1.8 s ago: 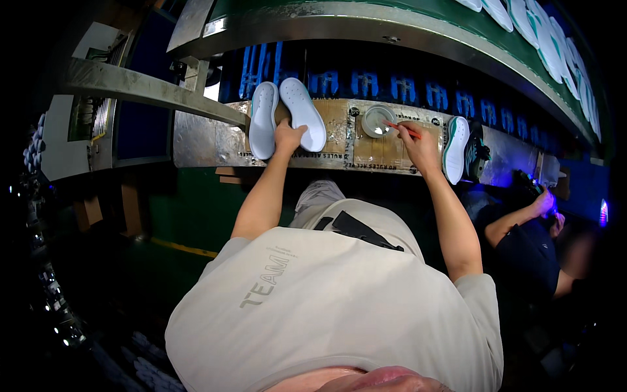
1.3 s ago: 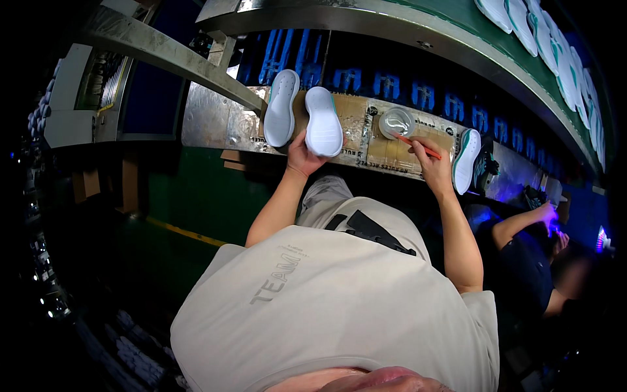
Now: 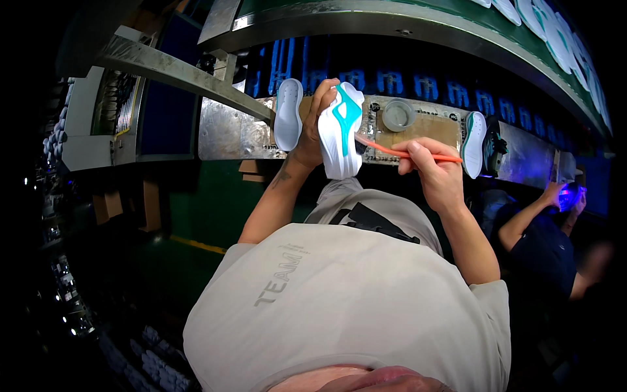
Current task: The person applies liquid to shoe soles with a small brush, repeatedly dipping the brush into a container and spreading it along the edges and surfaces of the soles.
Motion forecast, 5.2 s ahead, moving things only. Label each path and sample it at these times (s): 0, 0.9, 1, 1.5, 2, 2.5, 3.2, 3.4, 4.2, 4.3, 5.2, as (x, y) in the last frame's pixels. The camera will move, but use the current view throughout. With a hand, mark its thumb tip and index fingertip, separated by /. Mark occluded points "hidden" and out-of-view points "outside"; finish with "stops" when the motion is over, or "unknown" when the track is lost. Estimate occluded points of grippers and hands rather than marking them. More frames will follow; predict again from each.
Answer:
orange-handled brush: (404, 154) (397, 128) (403, 127) (417, 134) (429, 149) (423, 141) (422, 131) (402, 121) (397, 139) (403, 146) (407, 162)
white and teal shoe sole: (341, 130) (307, 118) (310, 115) (320, 94) hidden hidden hidden hidden hidden hidden hidden
white and teal shoe sole: (288, 115) (288, 115) (288, 115) (288, 115) (288, 115) (290, 113) (311, 129) (326, 141) (342, 117) (334, 108) (324, 151)
left hand: (355, 126)/(347, 91) (361, 144)/(337, 99) (359, 143)/(344, 108) (348, 134)/(335, 109) outside (298, 122)/(278, 120) (288, 133)/(316, 124) (293, 131)/(336, 129) (319, 127)/(343, 101) (311, 122)/(336, 97) (332, 113)/(336, 101)
right hand: (411, 144)/(394, 150) (401, 127)/(392, 124) (408, 126)/(400, 123) (421, 133)/(414, 130) (434, 151)/(428, 146) (427, 142)/(423, 138) (419, 131)/(417, 127) (409, 122)/(403, 116) (404, 139)/(395, 137) (410, 146)/(401, 144) (421, 151)/(404, 157)

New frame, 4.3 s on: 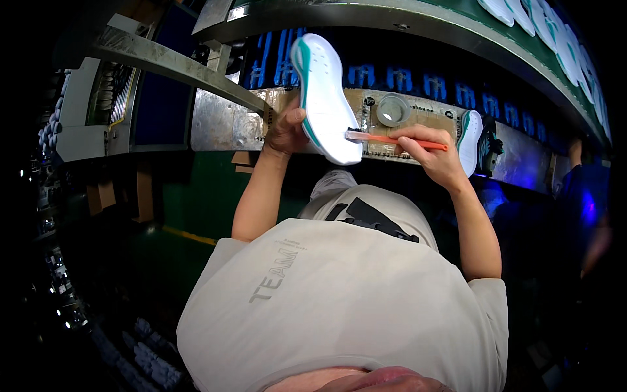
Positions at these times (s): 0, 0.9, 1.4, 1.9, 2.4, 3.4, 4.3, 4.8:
orange-handled brush: (395, 140) (398, 156) (411, 124) (432, 143) (600, 235) hidden hidden hidden
white and teal shoe sole: (326, 100) (314, 142) (301, 103) (370, 94) hidden hidden hidden hidden
left hand: (302, 114)/(329, 89) (324, 105)/(329, 93) (347, 143)/(323, 91) (335, 98)/(357, 91) outside outside outside outside
right hand: (402, 140)/(394, 139) (412, 145)/(395, 151) (417, 125)/(409, 118) (440, 147)/(432, 141) (591, 208)/(599, 188) unknown

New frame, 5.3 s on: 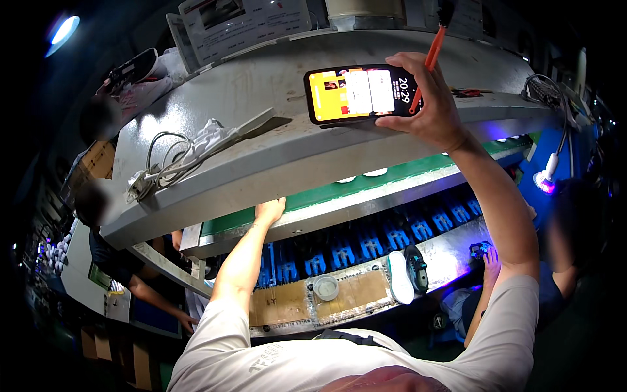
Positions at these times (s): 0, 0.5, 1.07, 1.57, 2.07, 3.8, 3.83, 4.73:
orange-handled brush: (431, 57) (432, 59) (434, 60) hidden hidden (271, 322) (275, 323) (308, 295)
stack of white and teal soles: hidden hidden hidden (200, 306) (200, 306) (228, 336) (232, 336) (256, 300)
white and teal shoe sole: hidden hidden hidden hidden hidden (252, 336) (257, 336) (281, 299)
white and teal shoe sole: hidden hidden hidden hidden hidden (219, 345) (223, 345) (239, 304)
left hand: (284, 196)/(277, 188) (284, 197)/(278, 189) (285, 197)/(278, 189) (297, 234)/(298, 225) (246, 355)/(242, 353) (238, 358)/(234, 349) (242, 357)/(237, 348) (257, 316)/(258, 310)

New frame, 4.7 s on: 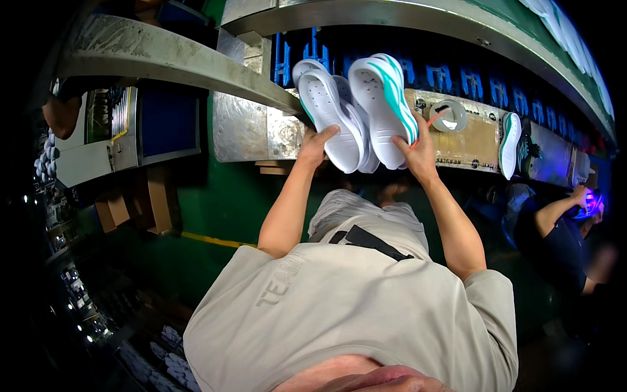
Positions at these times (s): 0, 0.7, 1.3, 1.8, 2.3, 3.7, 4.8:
orange-handled brush: (430, 122) (395, 117) (472, 146) (465, 122) (468, 123) (482, 170) (466, 133)
stack of white and teal soles: (356, 113) (337, 110) (363, 118) stops
white and teal shoe sole: (380, 111) (355, 115) (351, 114) (356, 131) (363, 118) (419, 144) (386, 129)
white and teal shoe sole: (329, 120) (315, 117) (328, 128) stops
left hand: (335, 131)/(331, 118) (306, 119)/(295, 118) (344, 120)/(334, 120) (332, 142)/(363, 126) (353, 142)/(367, 109) (440, 163)/(442, 108) (426, 155)/(413, 110)
right hand: (390, 141)/(407, 113) (369, 136)/(382, 121) (472, 146)/(464, 142) (464, 119)/(460, 119) (474, 123)/(468, 118) (490, 166)/(474, 166) (470, 136)/(458, 129)

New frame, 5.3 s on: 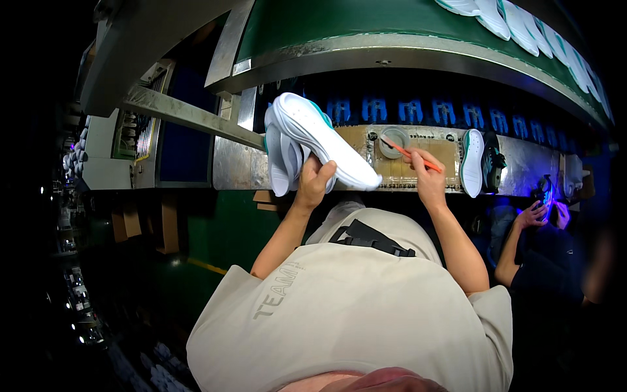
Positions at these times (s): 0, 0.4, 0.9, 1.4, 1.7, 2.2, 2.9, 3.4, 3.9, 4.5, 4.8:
orange-handled brush: (410, 154) (444, 181) (429, 173) (413, 143) (412, 146) (395, 147) (373, 164) (377, 187) (367, 171) (427, 172) (430, 179)
white and teal shoe sole: (323, 143) (359, 41) hidden hidden hidden hidden hidden hidden hidden hidden hidden
white and teal shoe sole: (277, 160) (277, 160) (277, 160) (267, 156) (291, 169) (325, 192) (315, 166) (280, 142) (281, 142) (324, 91) hidden
left hand: (335, 165)/(334, 144) (335, 17)/(388, 26) (302, 128)/(281, 124) (275, 148)/(266, 148) (283, 168)/(293, 156) (306, 179)/(344, 169) (297, 168)/(320, 133) (310, 172)/(282, 118) (330, 184)/(303, 137) (293, 82)/(321, 70) outside
right hand: (413, 155)/(406, 152) (448, 180)/(442, 176) (434, 172)/(428, 169) (413, 142)/(413, 140) (414, 147)/(413, 146) (404, 148)/(394, 145) (381, 164)/(373, 159) (381, 179)/(373, 187) (376, 163)/(362, 167) (433, 173)/(426, 167) (435, 179)/(429, 174)

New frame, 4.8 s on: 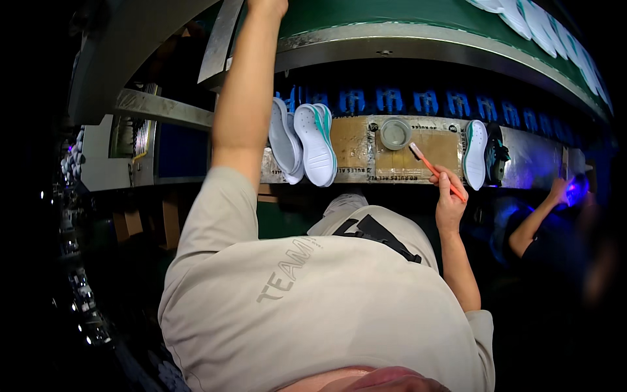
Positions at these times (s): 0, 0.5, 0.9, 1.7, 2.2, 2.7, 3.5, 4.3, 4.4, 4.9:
orange-handled brush: (437, 172) (420, 144) (410, 134) (419, 149) (376, 141) (361, 145) (360, 134) (364, 181) (361, 191) (358, 153)
white and teal shoe sole: (316, 144) (315, 144) (321, 151) (322, 161) (325, 160) (312, 159) (279, 129) (303, 158) (299, 155) (306, 154)
left hand: outside (318, 150)/(303, 148) (312, 153)/(307, 153) (309, 160)/(311, 153) (306, 170)/(331, 153) (295, 170)/(322, 148) (304, 176)/(299, 119) (326, 150)/(309, 119) (331, 154)/(305, 115) (324, 144)/(293, 125)
right hand: (442, 173)/(436, 168) (421, 143)/(419, 142) (411, 136)/(410, 135) (417, 147)/(416, 144) (383, 137)/(375, 137) (363, 141)/(358, 141) (365, 139)/(358, 133) (366, 174)/(354, 177) (363, 181)/(350, 185) (372, 138)/(345, 148)

